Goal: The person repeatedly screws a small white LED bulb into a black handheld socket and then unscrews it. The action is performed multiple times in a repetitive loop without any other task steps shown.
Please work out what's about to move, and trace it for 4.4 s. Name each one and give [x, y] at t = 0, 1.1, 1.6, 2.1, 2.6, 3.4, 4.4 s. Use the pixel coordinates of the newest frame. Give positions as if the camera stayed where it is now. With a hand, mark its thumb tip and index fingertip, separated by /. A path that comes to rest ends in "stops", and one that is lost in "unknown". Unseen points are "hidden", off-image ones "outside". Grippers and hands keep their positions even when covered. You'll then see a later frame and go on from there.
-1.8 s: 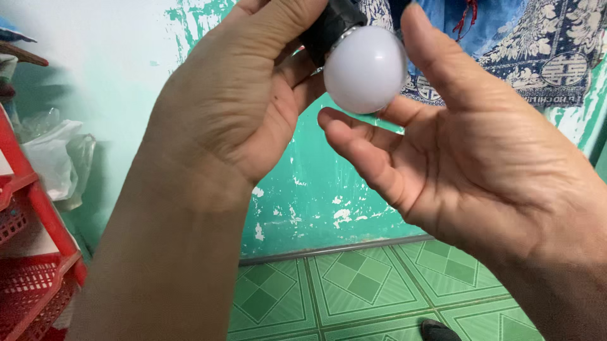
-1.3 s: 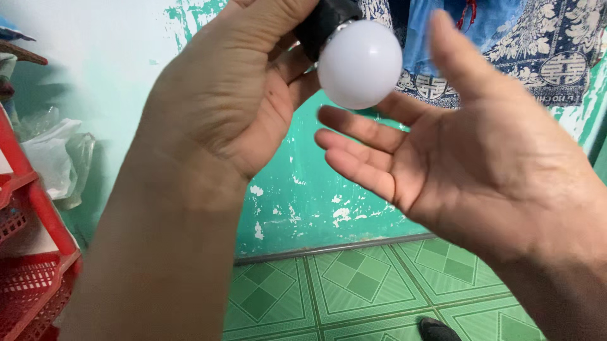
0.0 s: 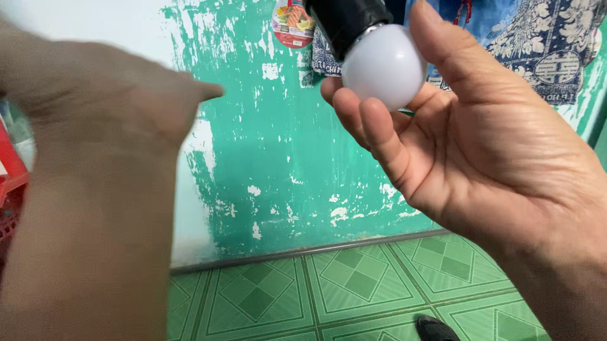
small white LED bulb: [382, 66] [329, 59] [362, 67] [360, 68] [370, 70] [364, 75] [380, 70]
black bulb socket: [348, 19] [289, 23] [328, 29] [328, 25] [336, 26] [327, 27] [336, 28]
right hand: [431, 9]/[362, 74] [542, 129]/[462, 159] [418, 33]/[324, 94] [397, 21]/[354, 64] [414, 25]/[332, 99] [381, 42]/[362, 63] [429, 24]/[353, 90]

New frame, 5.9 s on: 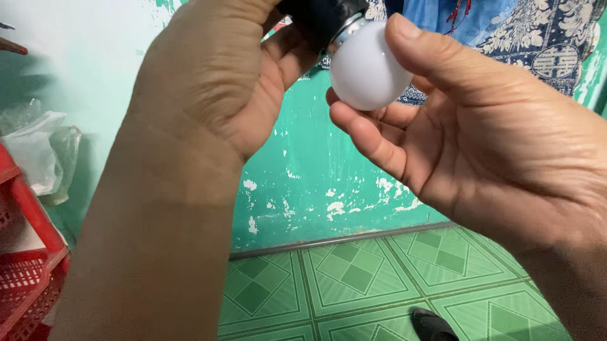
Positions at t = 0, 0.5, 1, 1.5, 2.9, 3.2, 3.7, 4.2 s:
small white LED bulb: [370, 63] [370, 65] [364, 74] [481, 86] [511, 87] [506, 86] [505, 84] [445, 62]
black bulb socket: [327, 17] [323, 17] [314, 13] hidden hidden outside outside [287, 4]
right hand: [405, 25]/[366, 46] [384, 41]/[356, 44] [403, 26]/[361, 70] [512, 71]/[452, 96] [526, 78]/[479, 95] [521, 76]/[472, 95] [520, 76]/[473, 93] [490, 31]/[448, 60]

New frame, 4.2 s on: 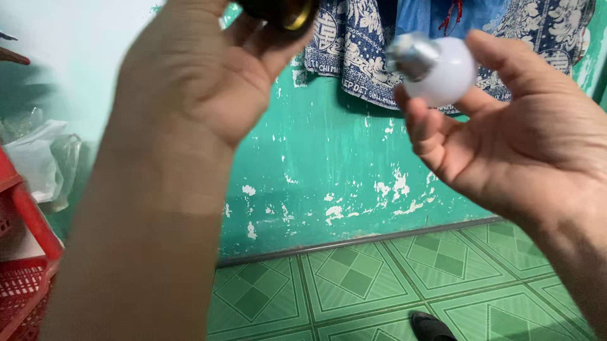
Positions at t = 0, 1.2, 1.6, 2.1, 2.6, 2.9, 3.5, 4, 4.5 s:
small white LED bulb: [434, 68] [395, 51] [392, 51] [389, 57] [387, 58] [385, 56] [382, 58] [375, 60] [376, 51]
black bulb socket: [280, 13] [342, 19] [340, 18] [349, 25] [326, 15] [336, 21] [335, 20] [328, 21] [329, 24]
right hand: [475, 38]/[437, 66] [399, 48]/[395, 13] [407, 36]/[393, 25] [414, 33]/[394, 46] [392, 40]/[373, 40] [421, 11]/[387, 41] [436, 22]/[358, 89] [416, 25]/[369, 72] [421, 17]/[384, 42]

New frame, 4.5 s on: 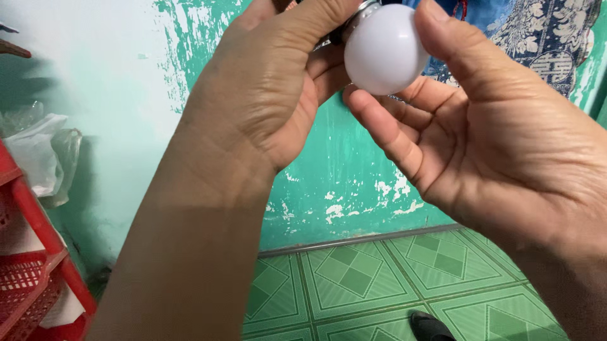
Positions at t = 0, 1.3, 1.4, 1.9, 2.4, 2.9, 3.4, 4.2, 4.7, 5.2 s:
small white LED bulb: [384, 47] [383, 45] [384, 46] [379, 47] [375, 51] [375, 55] [383, 51] [374, 57] [374, 58] [382, 58]
right hand: [432, 12]/[392, 38] [380, 63]/[399, 31] [371, 72]/[399, 32] [411, 30]/[375, 62] [428, 17]/[391, 34] [414, 19]/[369, 65] [443, 15]/[361, 80] [421, 16]/[362, 80] [428, 20]/[355, 86] [427, 17]/[378, 63]

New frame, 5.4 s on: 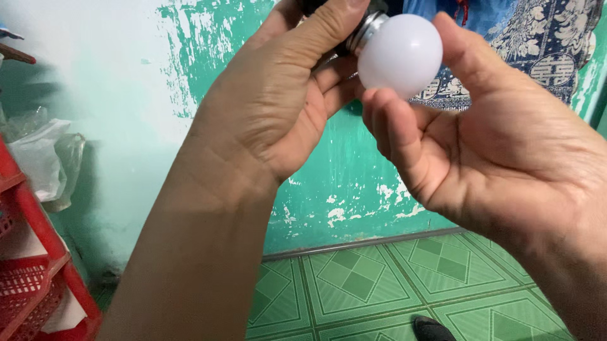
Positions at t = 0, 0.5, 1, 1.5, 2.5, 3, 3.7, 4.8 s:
small white LED bulb: [396, 54] [382, 58] [378, 61] [380, 61] [385, 59] [398, 52] [386, 51] [385, 51]
right hand: [449, 14]/[374, 87] [441, 24]/[392, 65] [407, 41]/[387, 58] [391, 58]/[384, 51] [441, 19]/[370, 71] [453, 2]/[370, 92] [433, 4]/[390, 43] [438, 8]/[371, 78]

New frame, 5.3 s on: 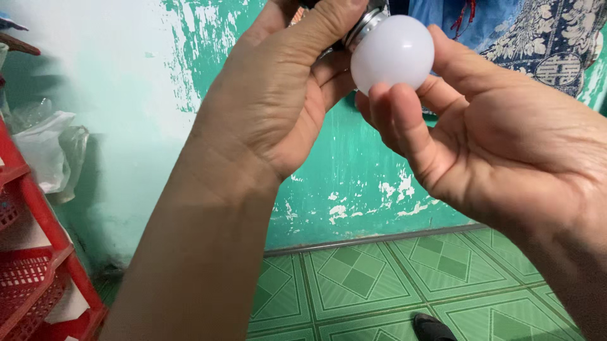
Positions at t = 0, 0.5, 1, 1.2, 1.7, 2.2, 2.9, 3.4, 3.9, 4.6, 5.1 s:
small white LED bulb: [390, 52] [401, 47] [395, 56] [389, 56] [425, 56] [514, 79] [412, 54] [399, 50] [400, 44] [393, 50] [394, 53]
black bulb socket: [343, 14] [350, 11] [352, 7] [347, 9] [283, 2] [306, 4] [338, 7] [345, 9] stops
right hand: [441, 21]/[374, 74] [457, 1]/[378, 85] [445, 20]/[372, 69] [440, 12]/[372, 80] [474, 39]/[411, 95] [547, 75]/[488, 103] [450, 21]/[434, 35] [430, 23]/[409, 32] [407, 41]/[413, 21] [417, 35]/[390, 43] [433, 23]/[398, 50]

